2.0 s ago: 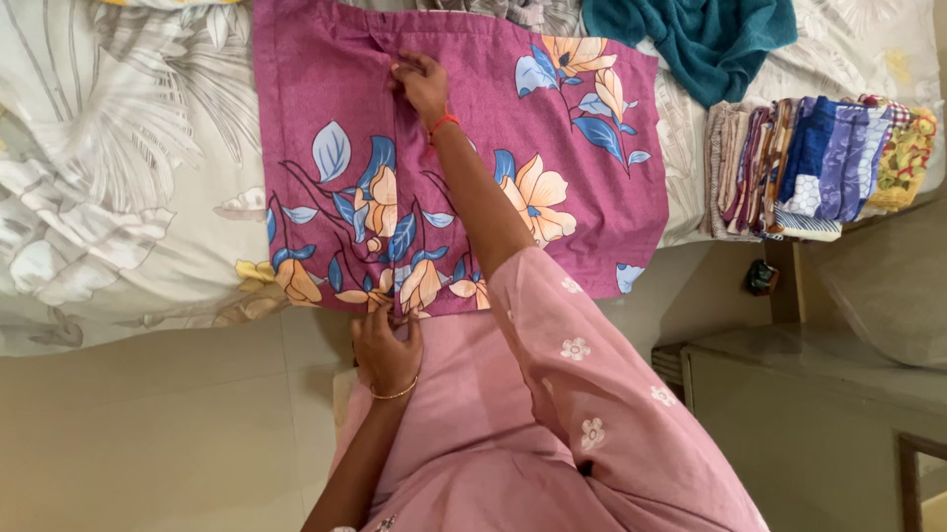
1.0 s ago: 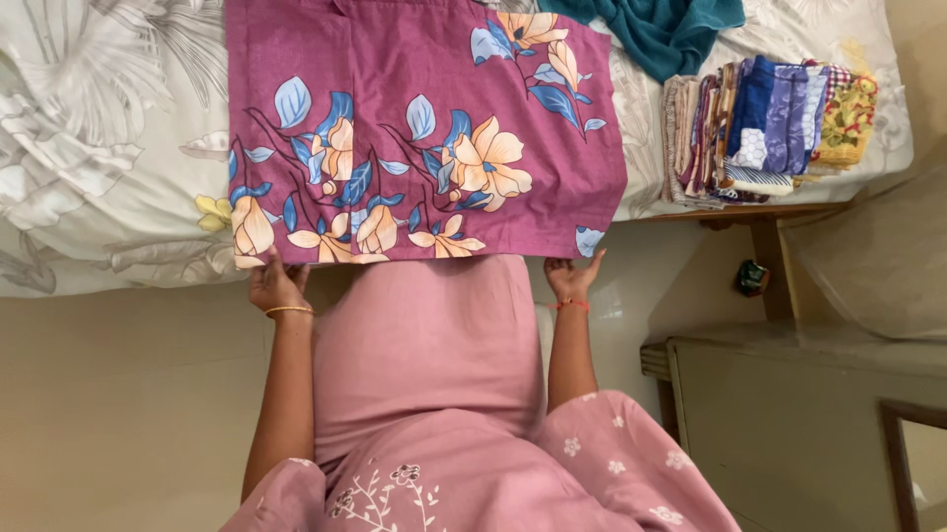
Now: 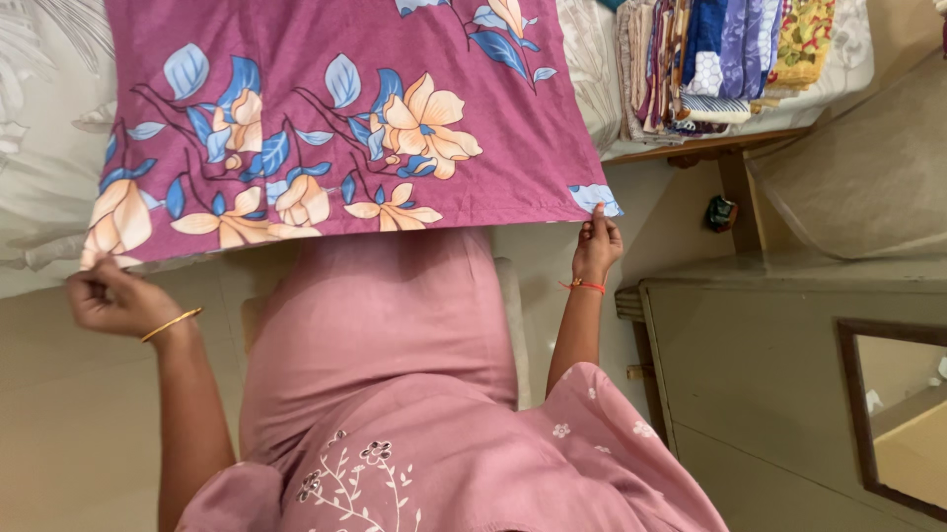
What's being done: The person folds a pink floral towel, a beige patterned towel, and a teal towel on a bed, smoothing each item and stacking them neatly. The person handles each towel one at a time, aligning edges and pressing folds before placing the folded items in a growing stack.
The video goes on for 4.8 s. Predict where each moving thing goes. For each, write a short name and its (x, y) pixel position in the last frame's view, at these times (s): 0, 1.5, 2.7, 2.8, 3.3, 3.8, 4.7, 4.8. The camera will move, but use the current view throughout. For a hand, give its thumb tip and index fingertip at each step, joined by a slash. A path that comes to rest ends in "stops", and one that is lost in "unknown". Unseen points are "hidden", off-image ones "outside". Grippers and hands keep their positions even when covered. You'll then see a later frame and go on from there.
pink floral towel: (348, 103) (329, 97) (312, 71) (313, 90) (326, 64) (326, 62) (322, 80) (322, 83)
left hand: (94, 260)/(114, 283) (16, 137)/(40, 150) outside/(91, 2) (67, 50)/(81, 54) (116, 144)/(115, 147) (109, 145)/(98, 153) (88, 182)/(118, 192) (87, 191)/(107, 200)
right hand: (601, 208)/(599, 220) (616, 112)/(611, 117) (563, 3)/(556, 12) (561, 34)/(564, 41) (568, 106)/(569, 109) (576, 108)/(572, 116) (579, 143)/(573, 147) (579, 143)/(573, 148)

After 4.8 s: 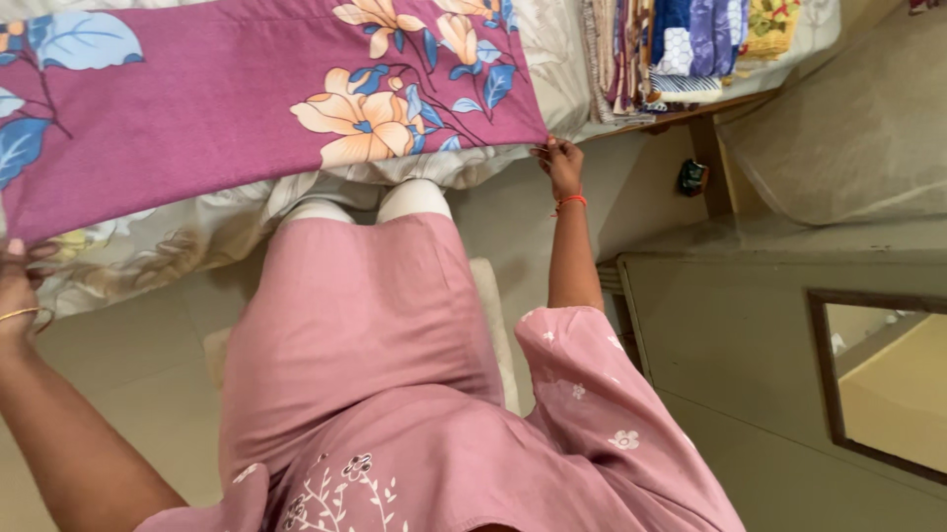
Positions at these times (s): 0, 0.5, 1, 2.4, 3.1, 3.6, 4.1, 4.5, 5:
pink floral towel: (266, 92) (280, 101) (284, 125) (273, 88) (270, 77) (268, 85) (293, 83) stops
left hand: (13, 236)/(39, 242) (31, 257)/(18, 256) (30, 279)/(26, 283) outside (51, 177)/outside (16, 184)/outside (86, 129)/(64, 90) (272, 116)/(254, 51) (286, 119)/(256, 44)
right hand: (551, 131)/(545, 136) (555, 141)/(549, 149) (570, 141)/(565, 152) (543, 8)/(537, 17) (425, 119)/(455, 76) (427, 121)/(456, 79) (429, 126)/(460, 84) (413, 131)/(457, 80) (266, 84)/(292, 29)

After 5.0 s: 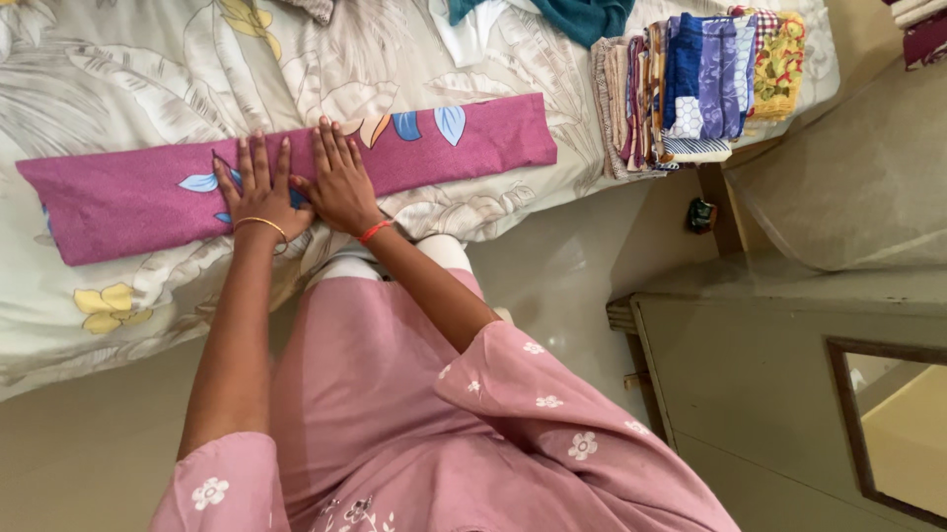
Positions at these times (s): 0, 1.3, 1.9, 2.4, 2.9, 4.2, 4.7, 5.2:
pink floral towel: (299, 170) (299, 170) (299, 170) (299, 170) (299, 170) (322, 172) (321, 176) (338, 184)
left hand: (311, 202)/(284, 138) (315, 221)/(270, 145) (343, 216)/(291, 141) (330, 209)/(291, 137) (150, 219)/(111, 185) (123, 268)/(106, 271) (105, 278)/(88, 280) (292, 222)/(269, 201)
right hand: (294, 177)/(318, 126) (517, 117)/(538, 86) (399, 137)/(412, 98) (332, 178)/(366, 116) (337, 195)/(371, 120) (338, 186)/(371, 117) (338, 180)/(368, 119) (400, 183)/(420, 131)

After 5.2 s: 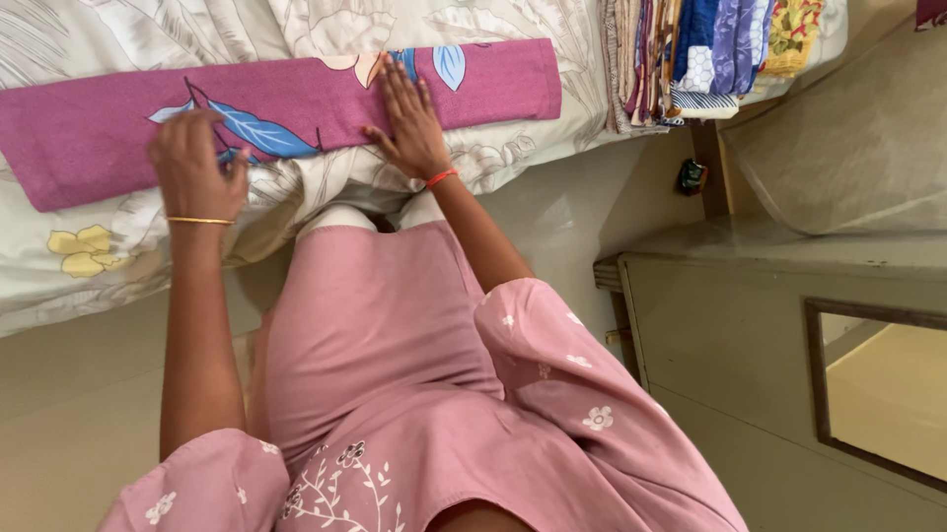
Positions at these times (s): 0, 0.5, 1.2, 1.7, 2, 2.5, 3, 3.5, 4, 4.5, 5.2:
pink floral towel: (289, 108) (289, 108) (274, 105) (271, 112) (283, 103) (357, 88) (359, 89) (341, 89) (353, 93) (362, 97) (361, 90)
left hand: (241, 156)/(214, 129) (182, 207)/(138, 176) (41, 181)/outside (64, 148)/(8, 147) (74, 119)/(45, 84) (234, 69)/(187, 5) (269, 132)/(214, 62) (198, 119)/(154, 63) (231, 146)/(196, 69) (230, 142)/(205, 60) (225, 127)/(183, 106)
right hand: (364, 122)/(387, 64) (485, 109)/(517, 75) (530, 75)/(560, 95) (243, 174)/(265, 70) (192, 203)/(203, 74) (324, 50)/(256, 25) (304, 73)/(280, 10) (259, 88)/(228, 25) (311, 112)/(302, 47) (302, 122)/(277, 42) (259, 130)/(299, 51)

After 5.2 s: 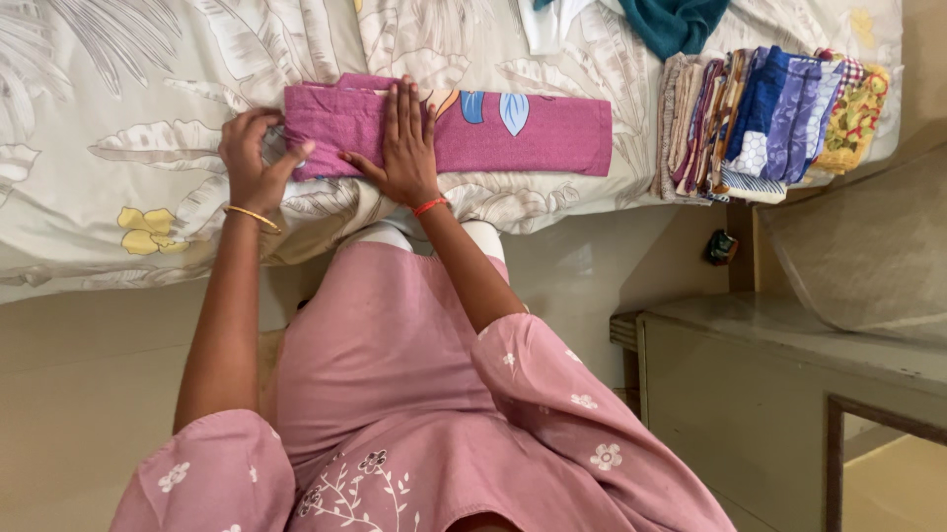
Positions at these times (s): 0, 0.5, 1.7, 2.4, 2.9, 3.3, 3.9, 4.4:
pink floral towel: (448, 133) (452, 140) (450, 145) (453, 142) (452, 143) (451, 138) (429, 142) (413, 176)
left hand: (317, 148)/(282, 122) (327, 175)/(309, 140) (337, 164)/(324, 152) (336, 160)/(322, 149) (336, 161)/(323, 151) (295, 125)/(290, 160) (253, 111)/(267, 141) (231, 113)/(235, 155)
right hand: (346, 155)/(399, 89) (365, 66)/(369, 71) (346, 121)/(315, 82) (292, 87)/(320, 88) (288, 127)/(296, 81) (332, 169)/(363, 109) (342, 237)/(387, 177) (322, 261)/(361, 199)

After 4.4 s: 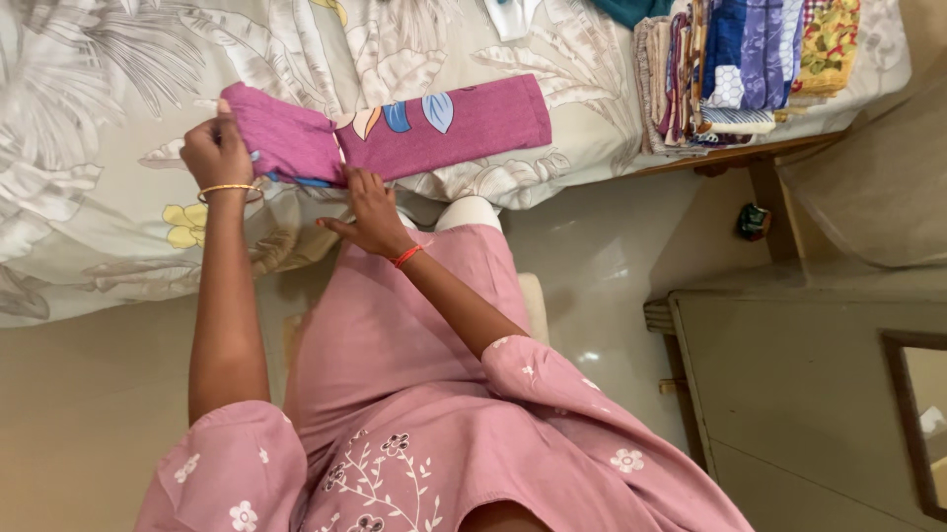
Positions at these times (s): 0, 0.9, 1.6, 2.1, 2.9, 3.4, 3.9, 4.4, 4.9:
pink floral towel: (388, 136) (430, 124) (428, 121) (431, 123) (433, 118) (430, 119) (385, 120) (395, 130) (422, 117)
left hand: (225, 99)/(236, 140) (311, 130)/(310, 130) (355, 147)/(331, 120) (363, 192)/(337, 113) (385, 180)/(314, 135) (387, 149)/(345, 130) (310, 135)/(301, 112) (359, 141)/(342, 111) (366, 169)/(364, 131)
right hand: (321, 225)/(348, 168) (371, 168)/(374, 159) (462, 111)/(442, 108) (439, 122)/(434, 92) (365, 170)/(386, 95) (388, 185)/(426, 120) (373, 188)/(406, 126) (364, 175)/(381, 131) (418, 161)/(429, 137)

